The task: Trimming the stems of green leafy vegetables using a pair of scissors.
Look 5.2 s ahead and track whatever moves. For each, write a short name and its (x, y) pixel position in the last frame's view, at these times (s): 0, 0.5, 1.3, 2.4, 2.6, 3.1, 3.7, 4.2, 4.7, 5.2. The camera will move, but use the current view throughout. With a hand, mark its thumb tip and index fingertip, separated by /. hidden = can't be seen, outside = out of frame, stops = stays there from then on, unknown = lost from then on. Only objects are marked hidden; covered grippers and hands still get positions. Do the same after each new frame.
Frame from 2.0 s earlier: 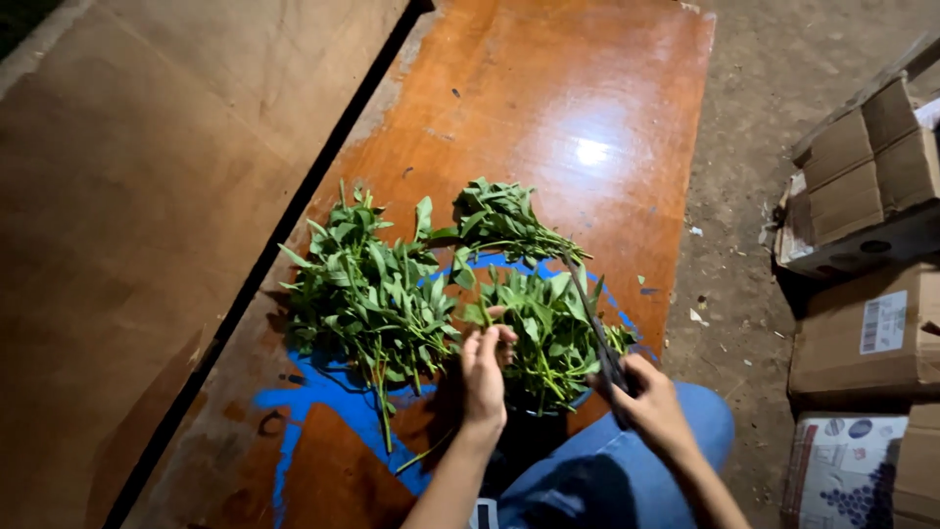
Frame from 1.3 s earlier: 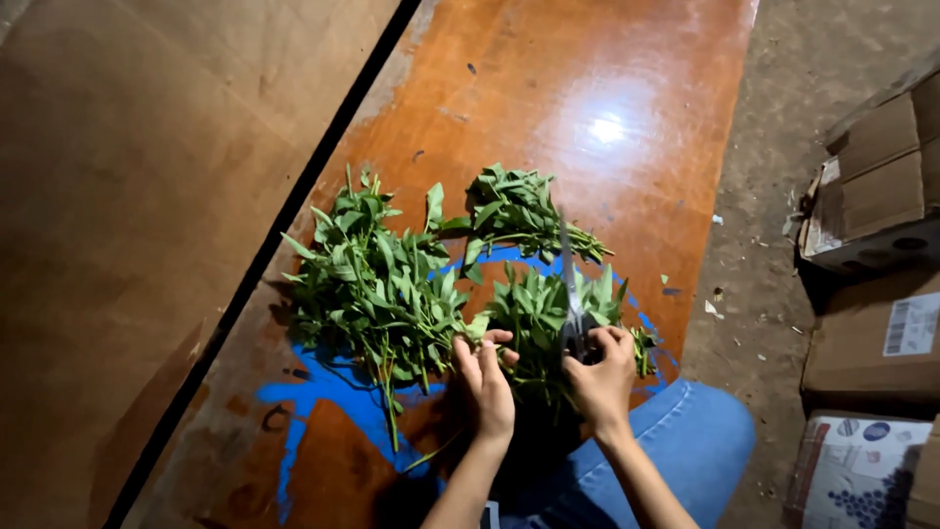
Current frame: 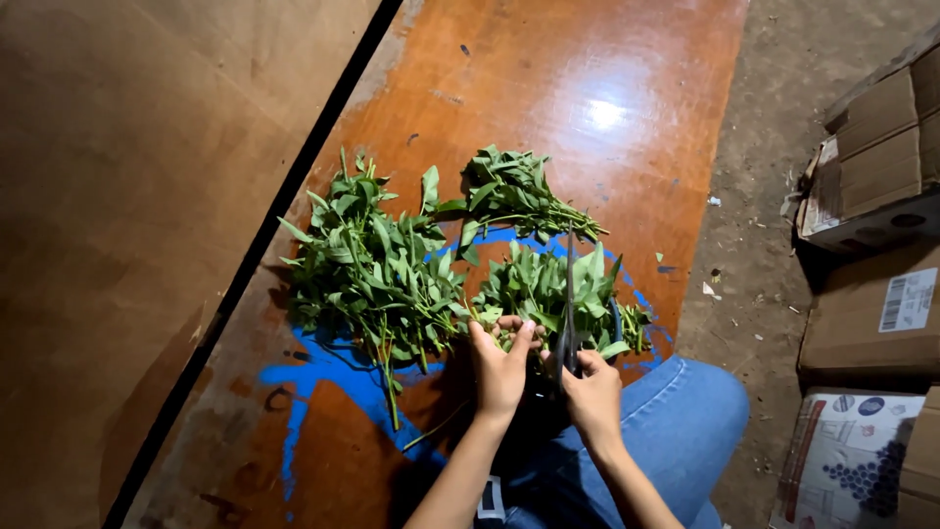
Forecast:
black-handled scissors: (568, 326) (564, 326) (569, 327) (619, 360) (614, 358) (638, 368) (618, 317) (598, 321) (693, 318) (635, 312)
leafy green sprig: (496, 328) (506, 334) (479, 286) (551, 287) (551, 289) (560, 299) (548, 334) (559, 329) (524, 300) (541, 290)
left hand: (529, 323)/(507, 318) (540, 345)/(512, 331) (490, 322)/(495, 311) (552, 326)/(553, 306) (549, 327)/(550, 308) (561, 329)/(564, 311) (574, 348)/(519, 300) (558, 347)/(531, 315) (537, 317)/(504, 289) (543, 317)/(504, 270)
right hand: (549, 357)/(555, 360) (552, 361)/(560, 363) (547, 364)/(565, 366) (607, 391)/(610, 395) (609, 395)/(611, 390) (624, 392)/(634, 406) (603, 356)/(597, 355) (575, 361)/(574, 357) (646, 342)/(644, 339) (628, 335)/(636, 335)

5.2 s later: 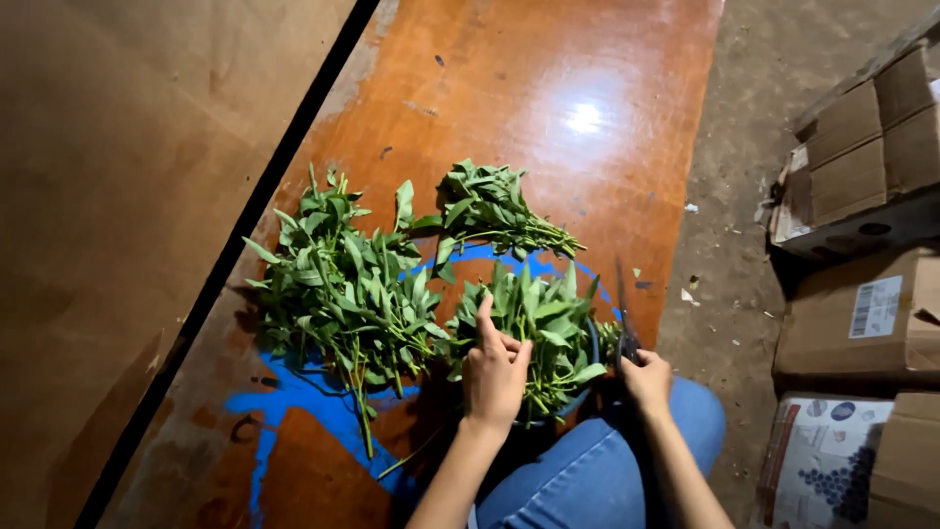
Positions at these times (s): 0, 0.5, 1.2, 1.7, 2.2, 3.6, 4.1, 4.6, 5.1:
black-handled scissors: (626, 329) (623, 333) (642, 357) (568, 359) (558, 358) (585, 363) (566, 378) (557, 385) (628, 447)
long leafy green sprig: (357, 373) (357, 373) (357, 373) (357, 373) (357, 373) (357, 373) (353, 345) (390, 302) (519, 305)
left hand: (529, 344)/(487, 295) (501, 343)/(491, 345) (508, 359)/(490, 373) (504, 356)/(494, 357) (519, 357)/(510, 355) (433, 341)/(432, 344) (370, 352)/(354, 346) (392, 330)/(394, 307) (512, 334)/(507, 322)
right hand: (619, 353)/(627, 352) (614, 355)/(632, 353) (620, 366)/(628, 372) (551, 389)/(554, 386) (556, 404)/(566, 393) (562, 396)/(571, 394) (549, 410)/(560, 404) (542, 415)/(549, 412) (623, 486)/(634, 485)

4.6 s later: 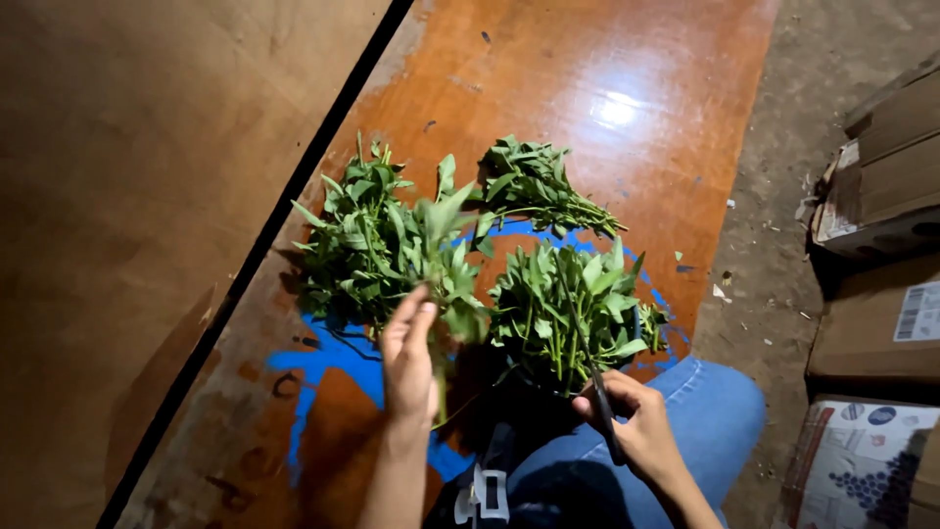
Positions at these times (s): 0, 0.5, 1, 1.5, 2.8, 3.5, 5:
black-handled scissors: (596, 375) (669, 442) (679, 437) (667, 451) (661, 449) (641, 448) (645, 443)
long leafy green sprig: (436, 279) (571, 289) (623, 299) (632, 297) (629, 308) (635, 308) (639, 320)
left hand: (433, 308)/(435, 286) (553, 320)/(550, 307) (591, 332)/(577, 303) (583, 331)/(572, 304) (592, 339)/(579, 302) (591, 338)/(564, 308) (598, 352)/(589, 346)
right hand: (580, 404)/(586, 401) (664, 481)/(674, 480) (671, 483)/(672, 472) (663, 488)/(678, 489) (652, 485)/(661, 487) (643, 494)/(644, 495) (643, 482)/(649, 491)

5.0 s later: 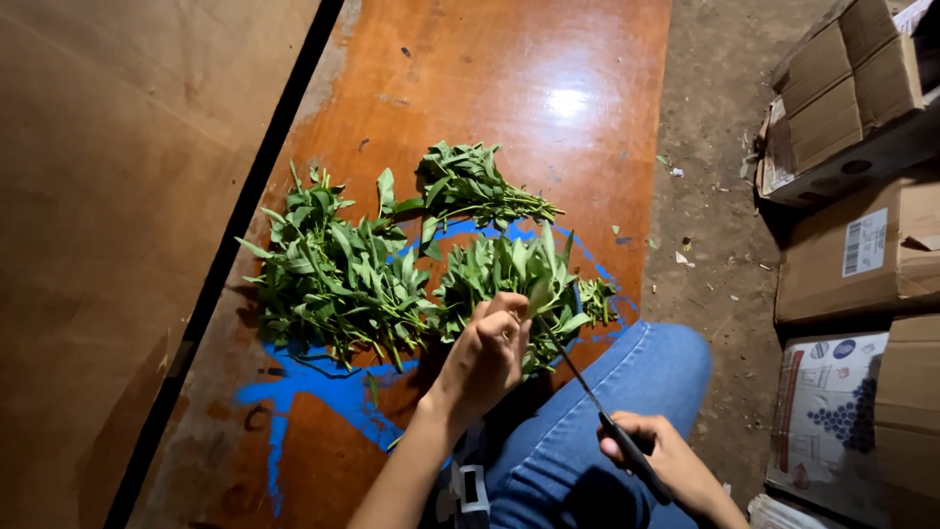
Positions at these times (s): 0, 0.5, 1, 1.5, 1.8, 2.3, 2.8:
black-handled scissors: (601, 410) (577, 404) (573, 409) (557, 360) (549, 366) (548, 359) (540, 356)
long leafy green sprig: (535, 291) (511, 301) (491, 338) (519, 320) (518, 327) (526, 322) (529, 318)
left hand: (527, 329)/(509, 325) (507, 333)/(479, 314) (480, 339)/(469, 323) (506, 307)/(489, 301) (500, 308)/(484, 305) (514, 357)/(524, 314) (531, 366)/(542, 338)
right hand: (601, 447)/(610, 455) (573, 426)/(589, 441) (579, 435)/(599, 451) (541, 398)/(542, 398) (530, 403)/(533, 403) (563, 402)/(569, 395) (570, 399)/(579, 395)

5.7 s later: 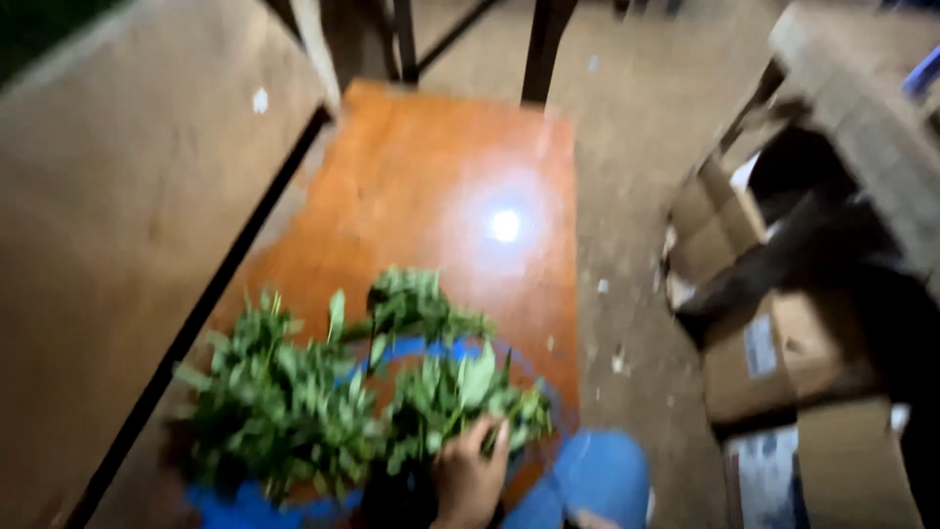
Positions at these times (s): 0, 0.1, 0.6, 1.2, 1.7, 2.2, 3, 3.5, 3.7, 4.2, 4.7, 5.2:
black-handled scissors: hidden (575, 512) (582, 505) (564, 502) (516, 388) (518, 403) (525, 447) (554, 443) (555, 466) (609, 479) (535, 397) (527, 412)
thick-stemmed green sprig: hidden hidden hidden hidden hidden (469, 472) (491, 498) (521, 493) (516, 485) (452, 467) (427, 411) (421, 411)
left hand: (504, 430)/(499, 419) (511, 427)/(506, 419) (479, 431)/(473, 423) (459, 434)/(454, 424) (451, 431)/(452, 420) (438, 479)/(445, 467) (467, 509)/(476, 497) (501, 504)/(530, 511) (511, 506)/(531, 519) (488, 495)/(494, 503) (436, 432)/(428, 431) (429, 435)/(416, 431)
right hand: outside/(576, 509) outside outside outside (507, 421)/(511, 421) (516, 433)/(512, 444) (516, 508)/(510, 503) (536, 504)/(538, 496) (536, 518)/(541, 513) (569, 486)/(577, 477) (535, 422)/(543, 420) (524, 434)/(539, 423)

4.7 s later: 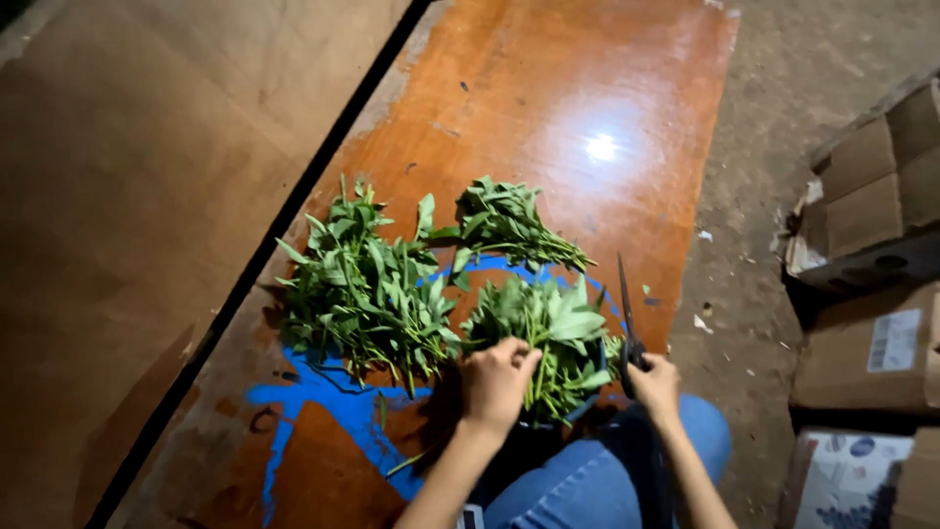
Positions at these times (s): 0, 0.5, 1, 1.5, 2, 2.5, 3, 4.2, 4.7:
black-handled scissors: (630, 335) (617, 348) (617, 342) (618, 354) (538, 366) (554, 369) (661, 365) (626, 362) (614, 375)
broad-leaved green sprig: hidden hidden hidden hidden (404, 319) (403, 293) (582, 319) (606, 352) (589, 335)
left hand: (536, 349)/(526, 345) (528, 350)/(515, 343) (526, 363)/(513, 369) (517, 347)/(500, 334) (445, 338)/(434, 355) (446, 339)/(453, 331) (570, 393)/(569, 390) (572, 381)/(581, 374) (561, 375)/(559, 371)
right hand: (625, 359)/(633, 359) (610, 368)/(627, 361) (611, 369)/(631, 361) (593, 383)/(599, 371) (544, 407)/(556, 390) (547, 416)/(550, 400) (618, 402)/(620, 391) (595, 405)/(594, 395) (588, 411)/(594, 412)

